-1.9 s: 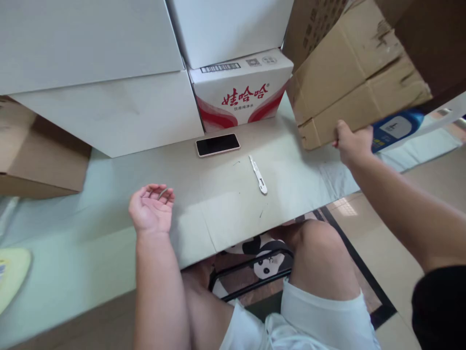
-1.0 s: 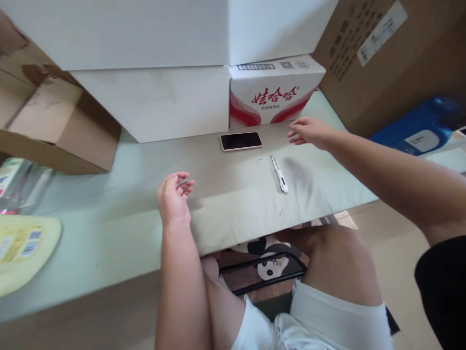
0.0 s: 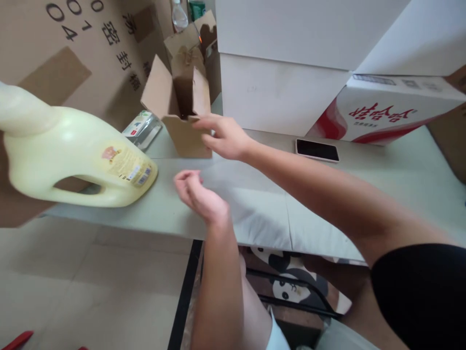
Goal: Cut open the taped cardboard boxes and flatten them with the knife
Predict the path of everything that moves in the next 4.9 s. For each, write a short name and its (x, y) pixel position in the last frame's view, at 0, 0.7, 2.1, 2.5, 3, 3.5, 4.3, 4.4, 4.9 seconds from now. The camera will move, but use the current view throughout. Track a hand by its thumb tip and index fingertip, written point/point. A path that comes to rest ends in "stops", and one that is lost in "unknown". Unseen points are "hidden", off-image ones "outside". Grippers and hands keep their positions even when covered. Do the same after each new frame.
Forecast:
white utility knife: (354, 194) (354, 194) (354, 194) (354, 194) (354, 191) (341, 191) (448, 210) outside (431, 249)
small brown cardboard box: (222, 126) (302, 190) (304, 152) (319, 175) (295, 178) (305, 177) (324, 175) (324, 172) (328, 172)
left hand: (194, 176)/(193, 177) (277, 158)/(282, 153) (285, 158)/(282, 162) (316, 191)/(298, 198) (315, 172)/(307, 164) unknown

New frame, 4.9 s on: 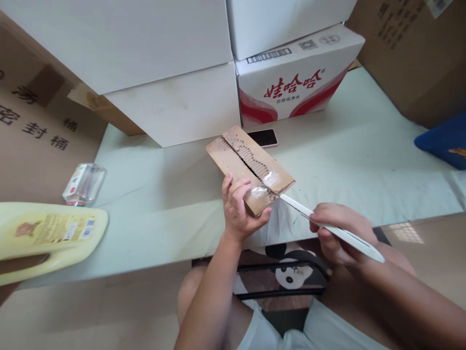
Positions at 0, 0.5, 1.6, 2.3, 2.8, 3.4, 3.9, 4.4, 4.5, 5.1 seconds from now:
white utility knife: (331, 227) (327, 166) (303, 221) (304, 223) (322, 182) (292, 173) hidden hidden hidden hidden
small brown cardboard box: (250, 170) (247, 168) (248, 170) (248, 171) (238, 170) (214, 164) (244, 168) (252, 162) (256, 166) (257, 172)
left hand: (273, 209)/(254, 187) (272, 209)/(254, 189) (270, 208)/(265, 191) (270, 210)/(264, 192) (241, 205)/(230, 182) (176, 193)/(156, 186) (204, 184)/(211, 179) (209, 182)/(217, 185) (219, 190)/(223, 192) unknown
right hand: (318, 228)/(305, 219) (355, 178)/(327, 175) (296, 216)/(283, 214) (294, 216)/(282, 215) (310, 197)/(306, 182) (285, 191)/(285, 176) (279, 206)/(280, 172) (288, 190)/(288, 185) (301, 177)/(295, 183) (300, 178)/(298, 188)

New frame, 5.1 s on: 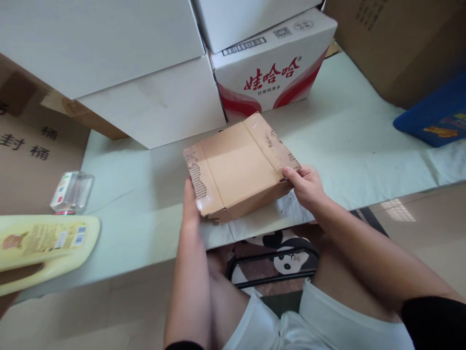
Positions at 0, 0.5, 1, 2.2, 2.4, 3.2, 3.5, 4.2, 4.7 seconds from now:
small brown cardboard box: (240, 167) (223, 179) (222, 174) hidden hidden hidden hidden hidden hidden
small brown cardboard box: (87, 116) (87, 116) (87, 116) (87, 116) (87, 116) (83, 127) (80, 134) (112, 180) (211, 185)
right hand: (281, 169)/(281, 179) (290, 162)/(289, 160) (267, 187)/(270, 190) (319, 123)/(318, 122) (297, 124)/(294, 125) (83, 142)/(74, 136) (78, 161)/(75, 152) (123, 177)/(128, 180) (255, 183)/(251, 178)

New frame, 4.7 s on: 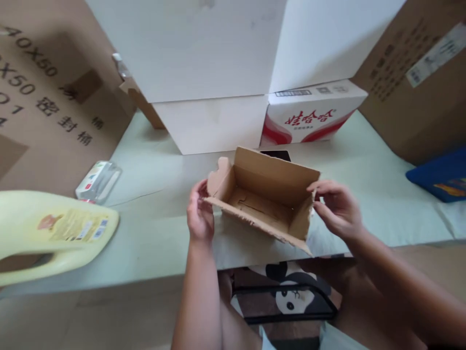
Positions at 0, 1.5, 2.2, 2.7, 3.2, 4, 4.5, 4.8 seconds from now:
small brown cardboard box: (264, 197) (278, 191) (251, 177) (256, 180) (267, 160) (267, 177) (262, 180) (259, 181)
left hand: (189, 195)/(205, 183) (240, 183)/(246, 176) (209, 182)/(208, 176) (211, 180)/(212, 175) (232, 176)/(239, 183) (236, 182)/(227, 178) unknown
right hand: (311, 203)/(313, 197) (359, 179)/(335, 171) (343, 176)/(324, 179) (334, 175)/(320, 183) (308, 204)/(291, 180) (325, 187)/(305, 180) (322, 172)/(313, 174) (288, 212)/(282, 211)

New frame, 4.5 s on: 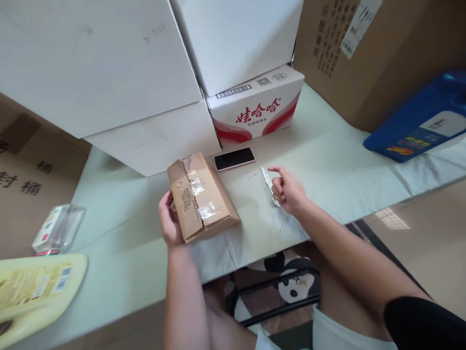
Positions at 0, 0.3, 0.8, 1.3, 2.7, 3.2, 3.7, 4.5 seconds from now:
white utility knife: (270, 186) (270, 186) (265, 189) (280, 190) (272, 240) (277, 194) (265, 188) hidden
small brown cardboard box: (207, 194) (202, 198) (198, 199) (210, 194) (215, 196) (204, 199) (204, 188) (218, 195)
right hand: (275, 167)/(268, 171) (251, 215)/(248, 214) (268, 196)/(263, 182) (271, 193)/(278, 184) (253, 231)/(241, 230) (263, 205)/(263, 184) (255, 217)/(254, 194) (245, 217)/(251, 195)

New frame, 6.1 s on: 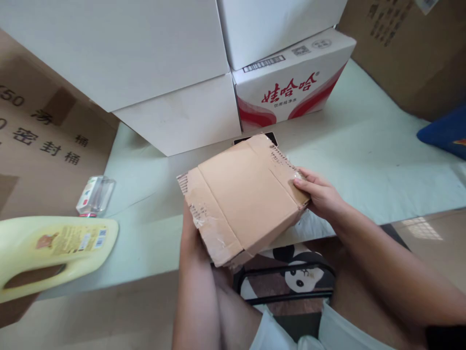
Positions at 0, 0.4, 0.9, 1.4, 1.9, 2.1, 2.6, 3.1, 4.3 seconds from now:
small brown cardboard box: (242, 199) (250, 188) (262, 171) (429, 87) (356, 74) (356, 74) (356, 74) (356, 74) hidden
right hand: (289, 180)/(278, 175) (303, 165)/(300, 163) (311, 194)/(305, 196) (411, 123)/(419, 131) (326, 151)/(322, 141) (319, 150)/(320, 139) (164, 232)/(155, 216) (145, 217)/(164, 215) unknown

